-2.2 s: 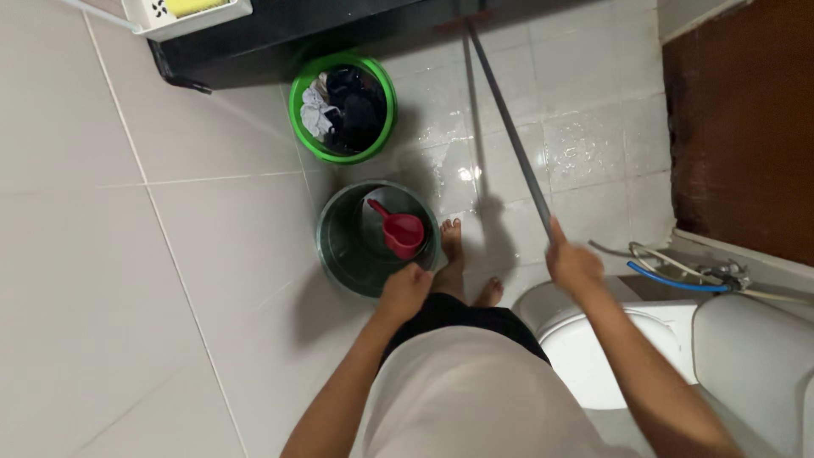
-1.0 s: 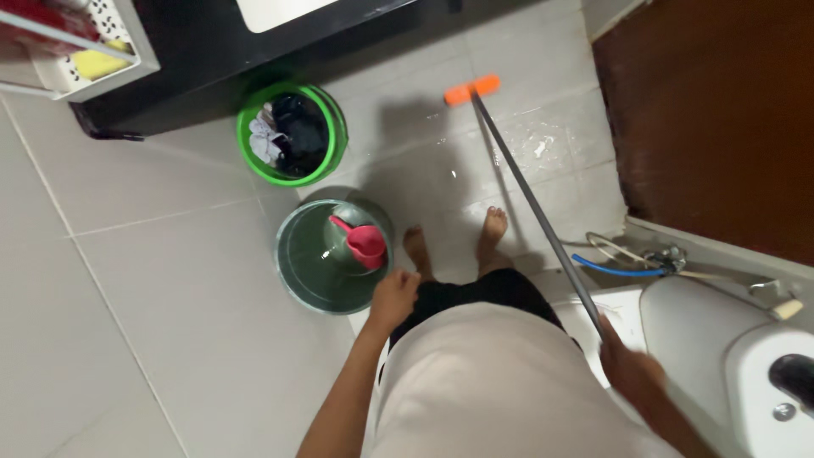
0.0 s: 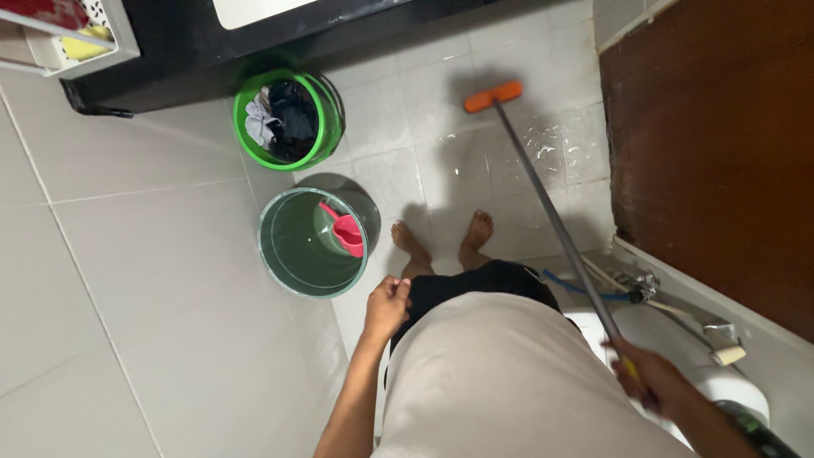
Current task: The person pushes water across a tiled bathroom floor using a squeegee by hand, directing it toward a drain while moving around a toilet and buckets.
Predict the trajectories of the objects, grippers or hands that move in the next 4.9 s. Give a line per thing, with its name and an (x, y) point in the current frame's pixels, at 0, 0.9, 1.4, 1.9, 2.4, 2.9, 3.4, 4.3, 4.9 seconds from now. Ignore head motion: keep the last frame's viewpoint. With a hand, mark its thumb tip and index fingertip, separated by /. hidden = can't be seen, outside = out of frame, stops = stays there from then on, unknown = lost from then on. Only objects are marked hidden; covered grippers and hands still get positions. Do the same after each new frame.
squeegee with orange head and gray pole: (560, 229) (552, 176) (596, 236) (578, 105) (584, 198) (539, 195) (449, 148) (402, 163) (433, 285)
left hand: (408, 280)/(406, 289) (415, 272)/(411, 280) (417, 272)/(414, 284) (412, 273)/(413, 276) (414, 281)/(412, 289) (392, 288)/(391, 295) (330, 286)/(332, 294) (292, 292)/(292, 301) (315, 308)/(314, 317)
right hand: (620, 338)/(605, 349) (583, 276)/(582, 302) (633, 349)/(614, 356) (591, 195)/(577, 206) (619, 304)/(603, 317) (582, 307)/(568, 320) (484, 227)/(470, 235) (430, 231)/(417, 238) (469, 355)/(469, 384)

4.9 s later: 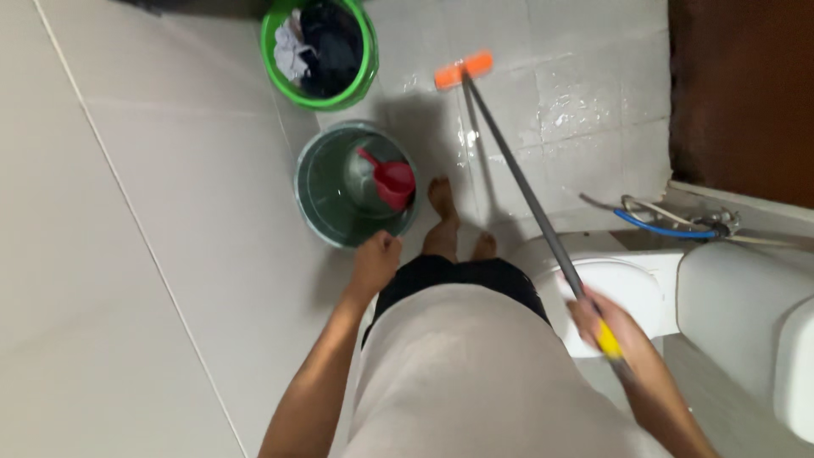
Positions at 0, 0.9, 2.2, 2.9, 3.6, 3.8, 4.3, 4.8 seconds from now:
squeegee with orange head and gray pole: (535, 207) (523, 218) (474, 274) (464, 212) (484, 229) (517, 300) (477, 274) (423, 268)
left hand: (399, 238)/(395, 249) (413, 336)/(410, 345) (341, 395)/(342, 404) (359, 377)/(362, 384) (386, 370)/(385, 376) (383, 355)/(382, 359) (389, 350)/(387, 345) (406, 341)/(399, 334)
right hand: (585, 282)/(591, 313) (557, 294)/(552, 278) (507, 366)/(503, 324) (503, 288)/(492, 248) (529, 307)/(515, 271) (564, 421)/(555, 375) (481, 348)/(485, 318) (440, 411)/(442, 388)

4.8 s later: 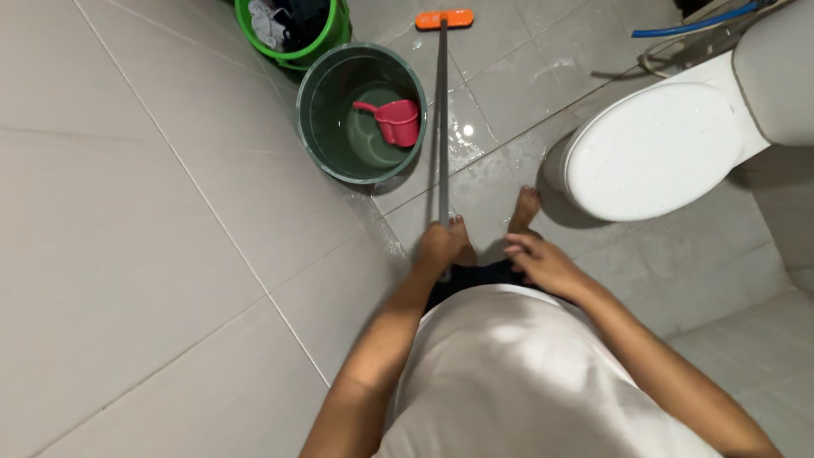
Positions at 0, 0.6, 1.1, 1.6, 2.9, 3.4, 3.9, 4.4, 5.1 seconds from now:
squeegee with orange head and gray pole: (444, 140) (466, 214) (478, 168) (498, 87) (483, 91) (570, 46) (516, 123) (502, 194) (477, 213)
left hand: (453, 231)/(443, 231) (451, 335)/(440, 332) (451, 282)/(443, 285) (452, 190)/(437, 189) (374, 147)/(366, 141) (467, 117)/(461, 109) (433, 205)/(424, 198) (446, 297)/(432, 290) (457, 335)/(454, 333)
right hand: (514, 252)/(507, 236) (649, 247)/(642, 229) (694, 209)/(682, 189) (701, 178)/(730, 149) (569, 292)/(571, 297) (584, 304)/(595, 321) (619, 308)/(627, 319) (671, 349)/(676, 351) (673, 321)/(688, 311)

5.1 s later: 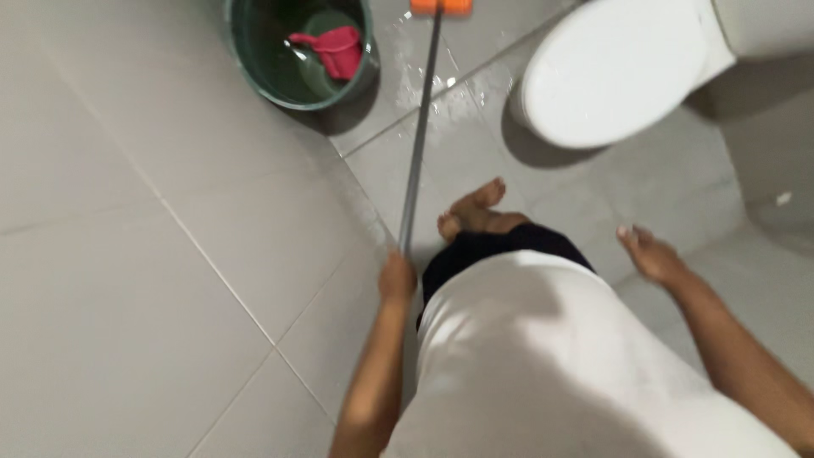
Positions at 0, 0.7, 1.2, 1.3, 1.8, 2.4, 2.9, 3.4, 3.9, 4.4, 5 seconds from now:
squeegee with orange head and gray pole: (421, 134) (414, 162) (459, 187) (464, 196) (453, 227) (425, 270) (390, 259) (438, 319) (478, 281) (516, 248) (513, 112)
left hand: (401, 263)/(399, 263) (421, 268)/(416, 265) (493, 304)/(484, 304) (503, 313)/(495, 315) (513, 318)/(510, 323) (478, 351)/(474, 353) (435, 343)/(434, 344) (488, 415)/(494, 415) (554, 332)/(561, 341) (570, 242)/(540, 234) (565, 89)/(560, 80)
right hand: (615, 237)/(634, 231) (652, 251)/(664, 244) (721, 213)/(726, 210) (734, 204)/(738, 201) (739, 192)/(744, 185) (676, 226)/(689, 216) (588, 235)/(601, 221) (602, 227)/(618, 212) (624, 239)/(607, 209) (656, 281)/(618, 249) (718, 10)/(709, 34)

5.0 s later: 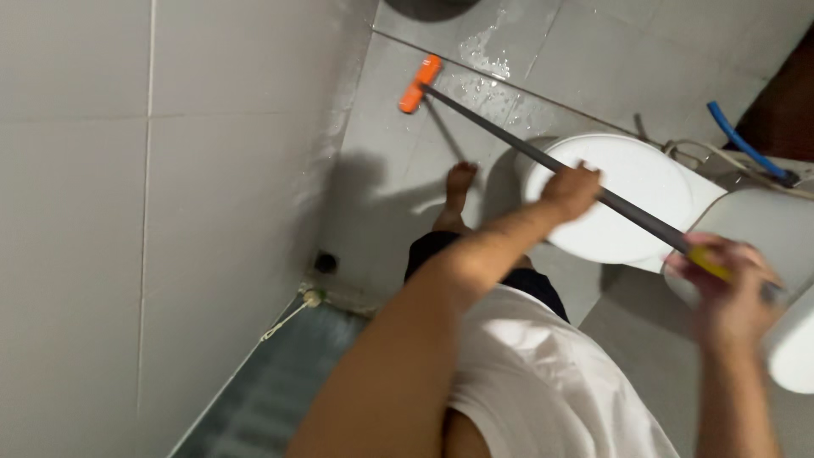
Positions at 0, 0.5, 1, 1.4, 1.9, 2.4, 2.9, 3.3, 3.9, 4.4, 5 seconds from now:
squeegee with orange head and gray pole: (549, 163) (554, 140) (647, 189) (590, 155) (643, 163) (618, 175) (528, 126) (577, 157) (627, 169) (594, 154) (701, 197)
left hand: (590, 188)/(594, 179) (572, 161)/(576, 150) (682, 218)/(682, 208) (597, 169)/(595, 163) (666, 185)/(667, 174) (635, 190)/(634, 180) (561, 157)/(567, 147) (620, 189)/(618, 181) (663, 211)/(667, 193) (601, 174)/(604, 163) (678, 210)/(688, 193)
right hand: (734, 255)/(713, 263) (705, 213)/(689, 221) outside (763, 212)/(736, 223) outside (798, 278)/(770, 288) (680, 220)/(666, 224) (740, 266)/(727, 277) outside/(793, 290) (740, 250)/(725, 250) outside

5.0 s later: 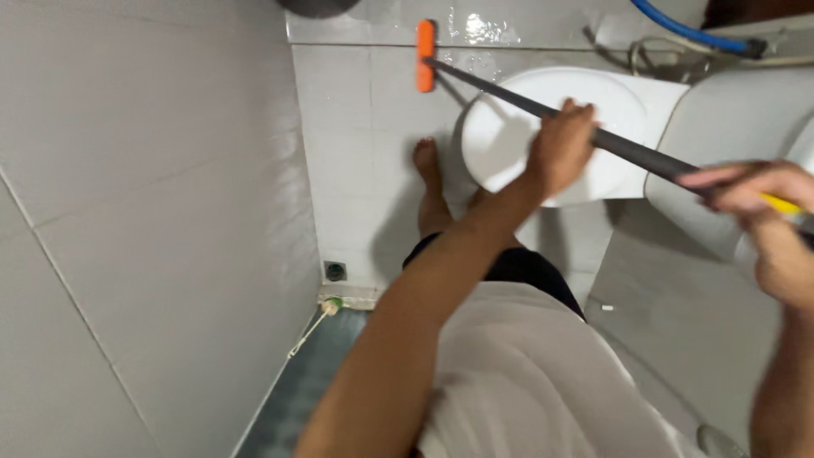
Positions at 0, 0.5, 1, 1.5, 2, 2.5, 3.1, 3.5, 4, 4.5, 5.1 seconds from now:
squeegee with orange head and gray pole: (579, 129) (540, 169) (536, 173) (379, 133) (350, 102) (414, 62) (496, 57) (381, 28) (511, 46) (416, 50) (340, 50)
left hand: (584, 142)/(589, 120) (552, 168)/(538, 172) (499, 178)/(521, 148) (306, 185)/(313, 197) (267, 150)/(254, 154) (294, 102)/(301, 105) (402, 87)/(393, 93) (254, 42)/(228, 57) (427, 60)/(400, 69) (304, 65)/(281, 75) (208, 66)/(188, 74)
right hand: (734, 192)/(716, 204) (649, 258)/(642, 258) (479, 328)/(473, 300) (259, 252)/(247, 228) (352, 158)/(357, 151) (410, 150)/(414, 139) (375, 232)/(384, 221) (364, 211)/(372, 200) (371, 255)/(383, 244) (394, 212)/(403, 203) (393, 122)/(405, 105)

